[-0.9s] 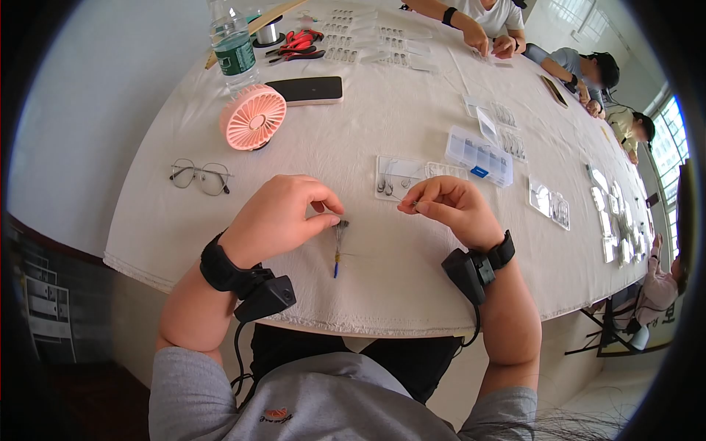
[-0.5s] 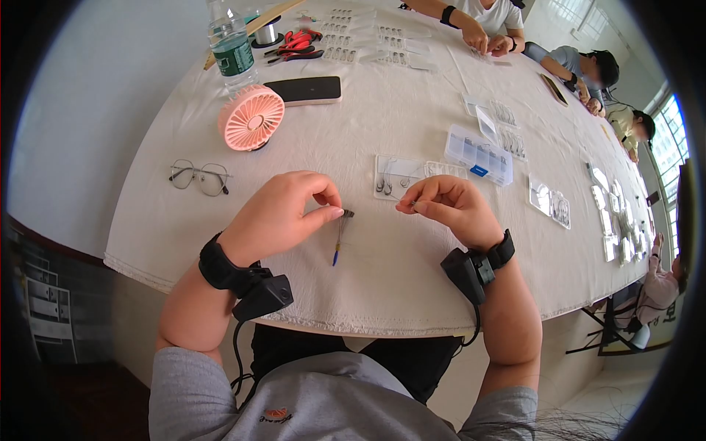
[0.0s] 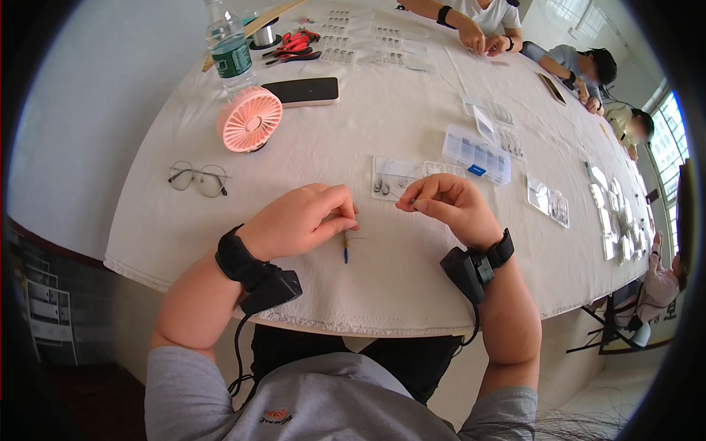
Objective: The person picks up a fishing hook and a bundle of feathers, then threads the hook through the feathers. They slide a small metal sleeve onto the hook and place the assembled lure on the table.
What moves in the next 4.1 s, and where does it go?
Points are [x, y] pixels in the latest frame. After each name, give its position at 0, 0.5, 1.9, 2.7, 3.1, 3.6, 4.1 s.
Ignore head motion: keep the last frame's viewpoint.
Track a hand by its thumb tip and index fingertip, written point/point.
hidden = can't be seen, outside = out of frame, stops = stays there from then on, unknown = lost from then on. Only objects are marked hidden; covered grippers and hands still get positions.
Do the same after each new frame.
bundle of small dark beads on wires with a blue tip: [345, 236] [341, 221] [344, 229] [344, 229] [344, 229] [352, 227] [361, 227]
left hand: [345, 225]/[339, 222] [346, 259]/[346, 252] [325, 215]/[330, 199] [326, 220]/[334, 205] [327, 223]/[328, 215] [344, 245]/[348, 240] [351, 253]/[364, 239]

